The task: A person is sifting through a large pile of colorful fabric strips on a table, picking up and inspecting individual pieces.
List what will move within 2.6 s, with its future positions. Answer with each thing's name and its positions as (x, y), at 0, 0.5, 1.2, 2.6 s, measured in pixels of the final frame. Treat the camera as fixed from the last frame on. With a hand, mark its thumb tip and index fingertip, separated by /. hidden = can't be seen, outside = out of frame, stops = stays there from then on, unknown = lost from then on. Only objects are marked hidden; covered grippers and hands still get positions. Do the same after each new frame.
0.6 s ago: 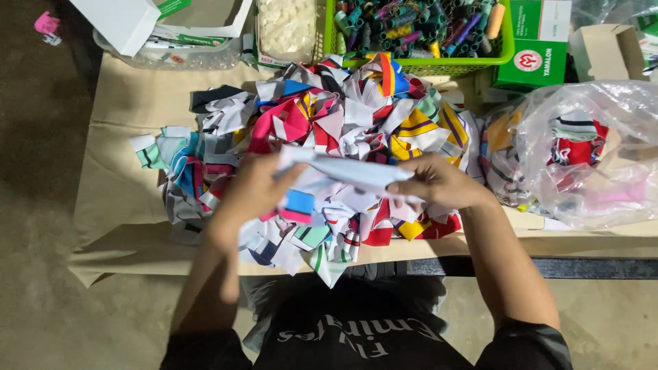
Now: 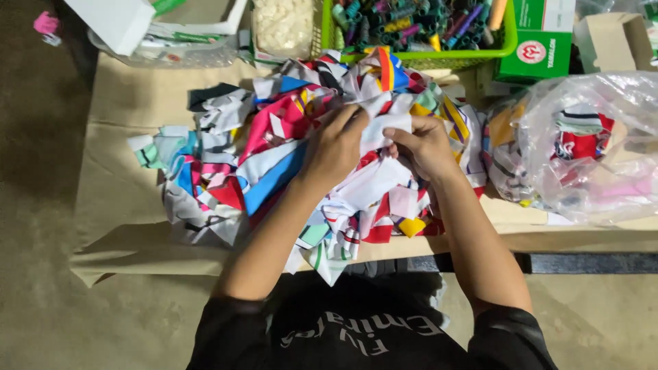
white and blue fabric strip: (293, 164) (303, 169) (303, 169) (372, 166)
left hand: (361, 123)/(365, 119) (379, 135)/(375, 138) (374, 141)/(378, 139) (328, 205)/(330, 197)
right hand: (387, 130)/(387, 133) (386, 128)/(387, 130) (383, 122)/(379, 132) (445, 94)/(441, 96)

